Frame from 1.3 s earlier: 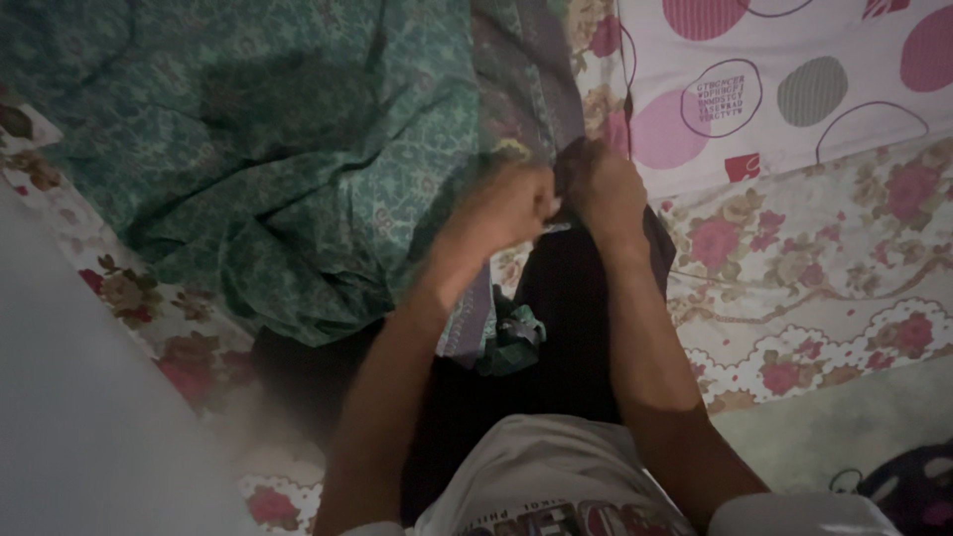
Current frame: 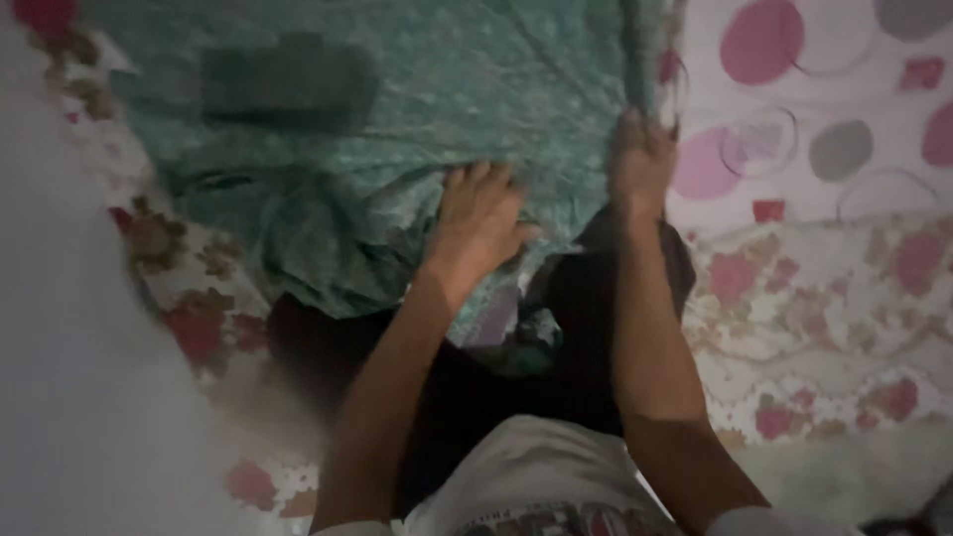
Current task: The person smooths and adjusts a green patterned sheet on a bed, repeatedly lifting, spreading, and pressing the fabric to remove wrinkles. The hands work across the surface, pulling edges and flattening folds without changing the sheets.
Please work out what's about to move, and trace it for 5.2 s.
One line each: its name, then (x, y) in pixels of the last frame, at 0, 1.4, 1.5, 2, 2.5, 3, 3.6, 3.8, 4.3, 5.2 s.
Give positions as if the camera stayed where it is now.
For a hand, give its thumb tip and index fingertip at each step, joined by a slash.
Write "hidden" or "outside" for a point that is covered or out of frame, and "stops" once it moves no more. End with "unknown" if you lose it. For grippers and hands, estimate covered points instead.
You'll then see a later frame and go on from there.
green patterned sheet: (395, 127) (377, 166) (384, 132) (389, 100) (392, 109) (420, 137) (406, 140) (412, 143) (401, 155) (381, 163)
left hand: (523, 216)/(523, 193) (208, 216)/(162, 211) (216, 193)/(181, 188) (240, 165)/(175, 162) (187, 194)/(180, 195) (271, 206)/(264, 186) (190, 212)/(179, 216) (203, 217)/(199, 215) (207, 178)/(181, 164) (233, 186)/(216, 164)
right hand: (626, 123)/(623, 135) (446, 161)/(453, 140) (500, 126)/(520, 90) (589, 93)/(646, 61) (617, 102)/(635, 76) (580, 145)/(611, 136) (646, 127)/(653, 126) (652, 124)/(650, 121) (473, 162)/(466, 117) (419, 212)/(411, 193)

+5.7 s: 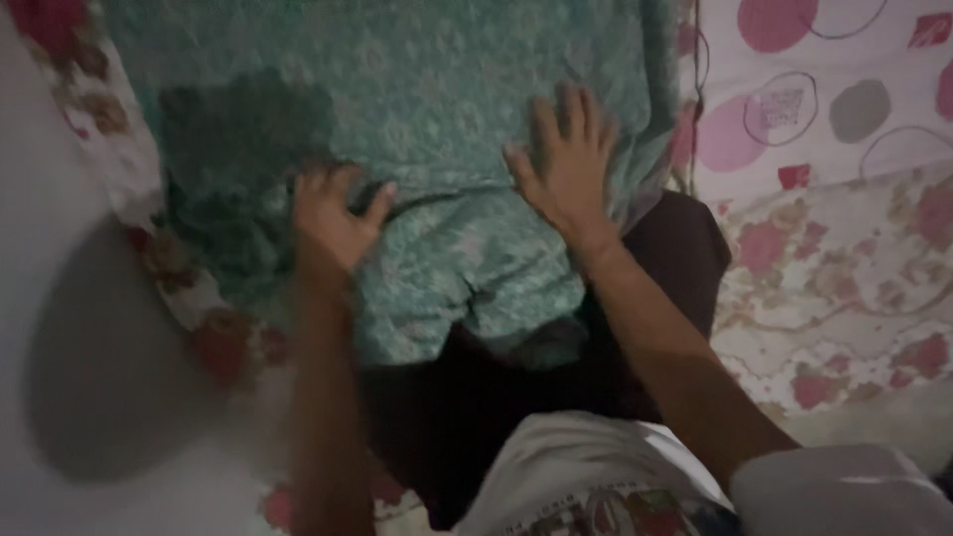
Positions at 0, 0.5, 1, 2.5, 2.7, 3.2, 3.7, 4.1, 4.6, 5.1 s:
green patterned sheet: (410, 149) (390, 108) (396, 122) (391, 157) (390, 156) (404, 151) (402, 153) (415, 146) (410, 151) (411, 161)
left hand: (391, 195)/(360, 176) (380, 169)/(354, 134) (374, 168)/(350, 133) (486, 156)/(477, 136) (589, 202)/(591, 155) (595, 224)/(584, 217) (557, 227)/(559, 228) (591, 247)/(587, 238) (641, 246)/(629, 231) (601, 218)/(596, 202)
right hand: (509, 146)/(531, 99) (633, 46)/(665, 15) (614, 91)/(616, 82) (659, 122)/(655, 128) (649, 112)/(642, 128) (632, 93)/(634, 90) (637, 67)/(626, 98) (672, 78)/(664, 91) (658, 95)/(673, 98) (664, 166)/(636, 174)

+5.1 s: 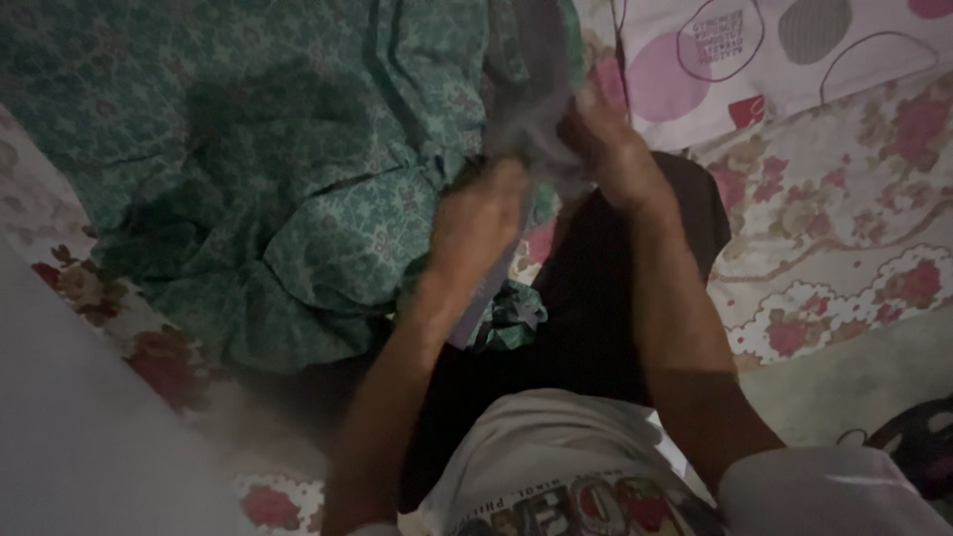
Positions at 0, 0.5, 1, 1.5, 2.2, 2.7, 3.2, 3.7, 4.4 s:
green patterned sheet: (295, 149) (295, 143) (293, 138) (288, 142) (283, 130) (286, 126) (288, 109) stops
left hand: (517, 182)/(511, 163) (538, 175)/(531, 161) (562, 215)/(560, 198) (471, 73)/(407, 58) (475, 89)/(426, 45) (492, 101)/(440, 45) (493, 94)/(465, 26) (576, 149)/(563, 36) (474, 95)/(445, 81)
right hand: (580, 112)/(564, 121) (547, 214)/(536, 182) (575, 211)/(575, 188) (527, 120)/(523, 83) outside outside outside outside outside

